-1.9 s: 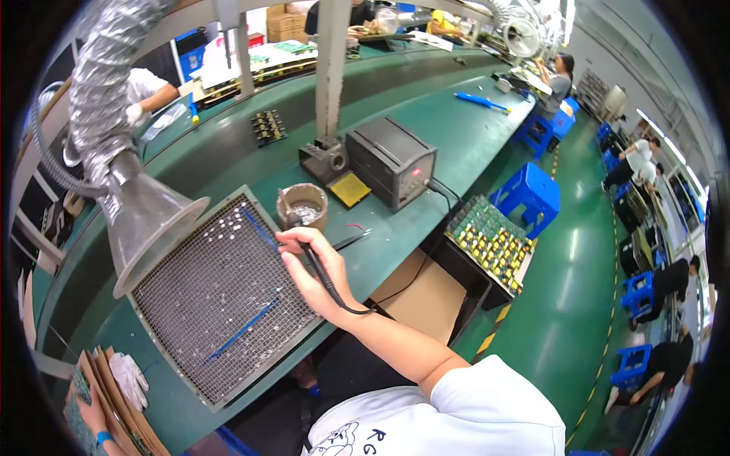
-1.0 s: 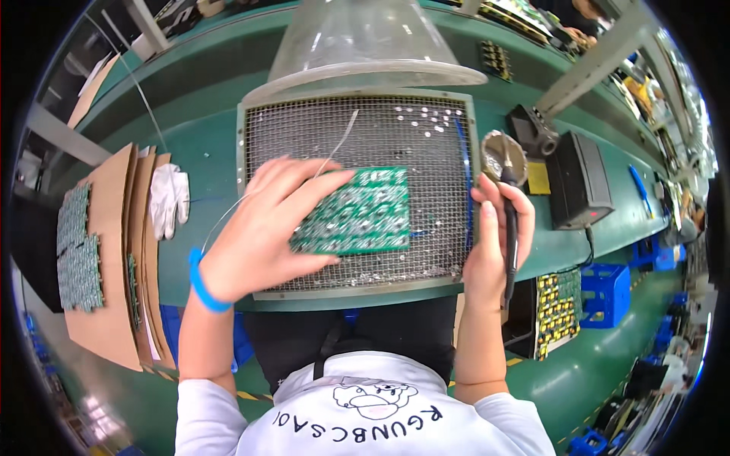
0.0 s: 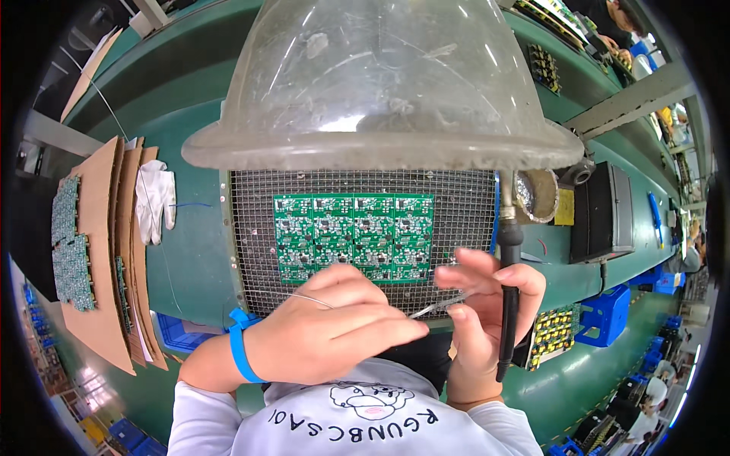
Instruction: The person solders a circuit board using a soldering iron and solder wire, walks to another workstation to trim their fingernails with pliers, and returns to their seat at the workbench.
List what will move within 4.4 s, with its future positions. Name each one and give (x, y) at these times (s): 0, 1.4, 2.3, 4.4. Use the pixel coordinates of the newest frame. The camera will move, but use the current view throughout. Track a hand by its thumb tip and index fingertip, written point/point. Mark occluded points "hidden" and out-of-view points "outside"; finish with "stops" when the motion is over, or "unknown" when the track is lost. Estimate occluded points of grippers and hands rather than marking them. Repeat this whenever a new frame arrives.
black-handled soldering iron: (510, 253) (527, 230) (526, 239) (536, 267)
thin silver solder wire: (420, 315) (393, 235) (243, 240) (229, 248)
left hand: (372, 324)/(414, 317) (349, 250)/(375, 230) (338, 238)/(356, 224) (327, 246)/(342, 234)
right hand: (468, 293)/(510, 265) (569, 283)/(532, 224) stops

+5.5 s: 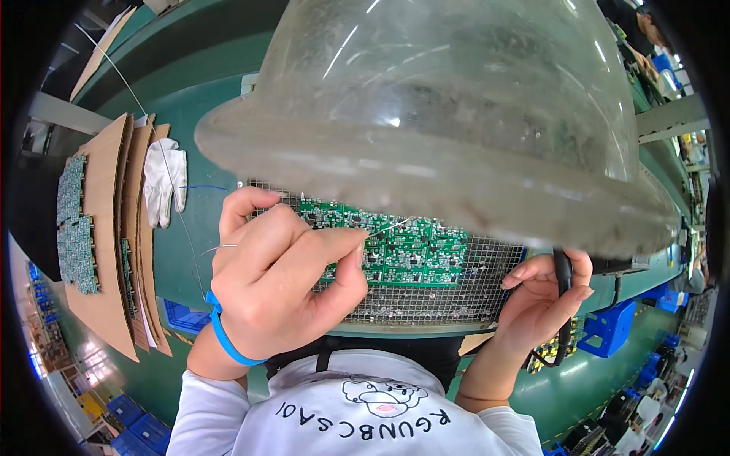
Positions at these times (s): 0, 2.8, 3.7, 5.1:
black-handled soldering iron: (562, 264) (562, 234) (485, 258) (543, 266)
thin silver solder wire: (370, 236) (321, 230) stops
left hand: (336, 252)/(350, 244) (297, 237)/(305, 230) (296, 239)/(304, 229) (299, 236)/(308, 226)
right hand: (593, 294)/(567, 240) (597, 289)/(572, 230) (545, 272)/(506, 264) (567, 275)/(574, 257)

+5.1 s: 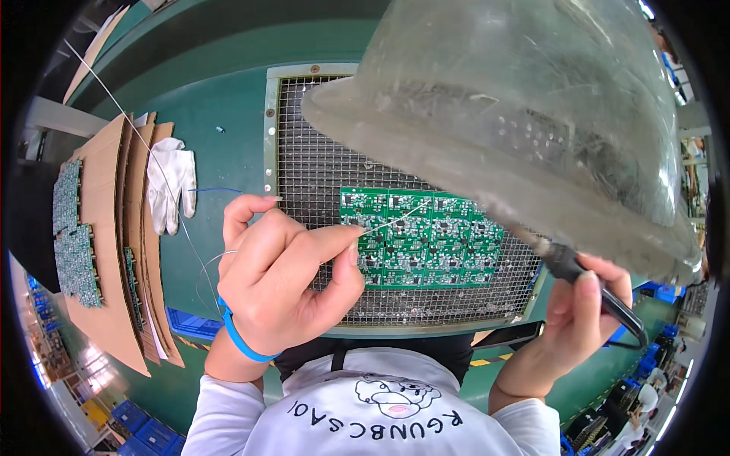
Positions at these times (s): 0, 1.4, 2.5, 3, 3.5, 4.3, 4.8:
black-handled soldering iron: (565, 263) (591, 301) (573, 249) (571, 248) (576, 259) (575, 245) (576, 240)
thin silver solder wire: (366, 233) (357, 235) (358, 234) (350, 234) (342, 239) (325, 232) (314, 234)
left hand: (337, 243)/(352, 233) (329, 243)/(346, 233) (333, 243)/(343, 234) (324, 247)/(334, 239) (316, 251)/(326, 243) (302, 247)/(310, 235) (294, 250)/(303, 241)
right hand: (587, 272)/(592, 255) (586, 272)/(587, 267) (582, 265)/(586, 243) (581, 264)/(584, 242) (580, 266)/(584, 252) (585, 262)/(586, 243) (585, 260)/(589, 238)

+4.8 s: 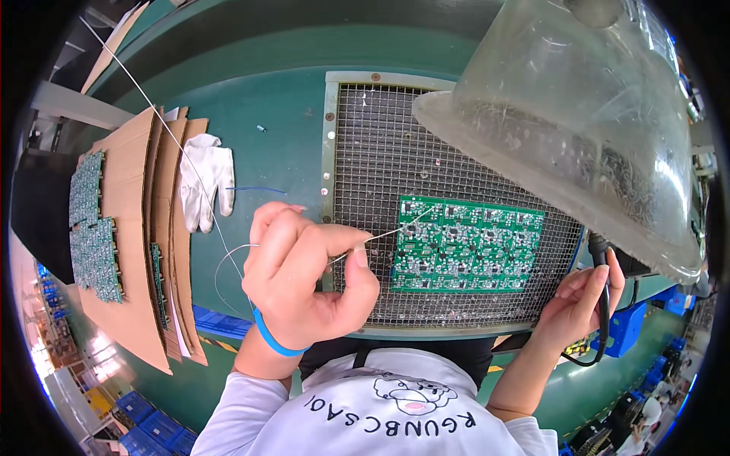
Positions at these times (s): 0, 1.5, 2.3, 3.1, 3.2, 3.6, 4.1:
black-handled soldering iron: (599, 251) (511, 287) (621, 273) (528, 287) (529, 282) (526, 282) (625, 277)
thin silver solder wire: (372, 238) (377, 241) (379, 243) (388, 240) (390, 240) (389, 241) (380, 240)
left hand: (350, 253)/(361, 245) (352, 255)/(362, 244) (353, 254)/(365, 247) (363, 250)/(374, 242) (364, 249)/(378, 241) (362, 250)/(377, 242) (354, 251)/(365, 243)
right hand: (607, 270)/(610, 249) (513, 311)/(525, 301) (611, 295)/(620, 282) (556, 314)/(549, 285) (559, 305)/(551, 281) (558, 301)/(548, 281) (622, 299)/(625, 283)

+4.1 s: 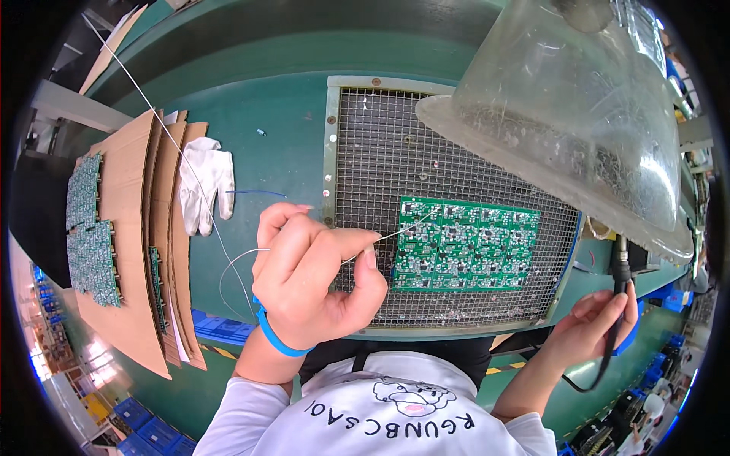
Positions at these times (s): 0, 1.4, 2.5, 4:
black-handled soldering iron: (620, 271) (600, 249) (599, 246) (612, 276)
thin silver solder wire: (380, 239) (370, 238) (358, 258) (340, 274)
left hand: (354, 251)/(366, 242) (348, 253)/(356, 246) (335, 278)/(342, 266) (325, 283)/(329, 276)
right hand: (619, 293)/(621, 277) (599, 274)/(609, 256) (599, 269)/(609, 249) (613, 285)/(616, 275)

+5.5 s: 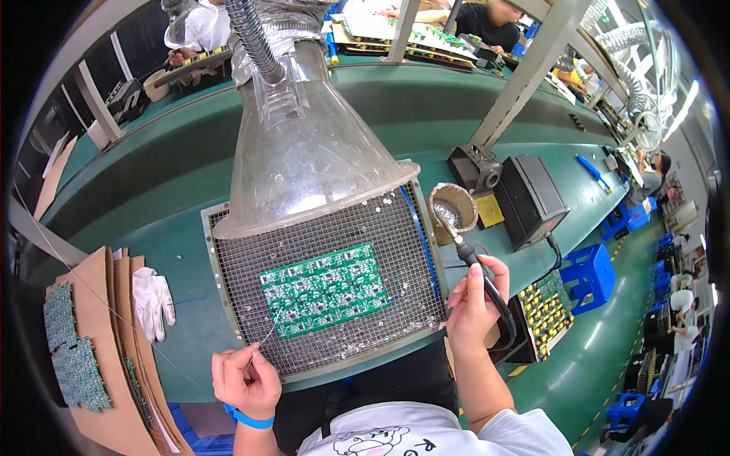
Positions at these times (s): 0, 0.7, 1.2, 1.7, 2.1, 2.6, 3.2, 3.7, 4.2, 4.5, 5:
black-handled soldering iron: hidden (468, 256) (466, 257) (463, 258) (463, 256) (467, 257) (479, 252) (352, 336) (334, 349) (401, 325) (505, 190)

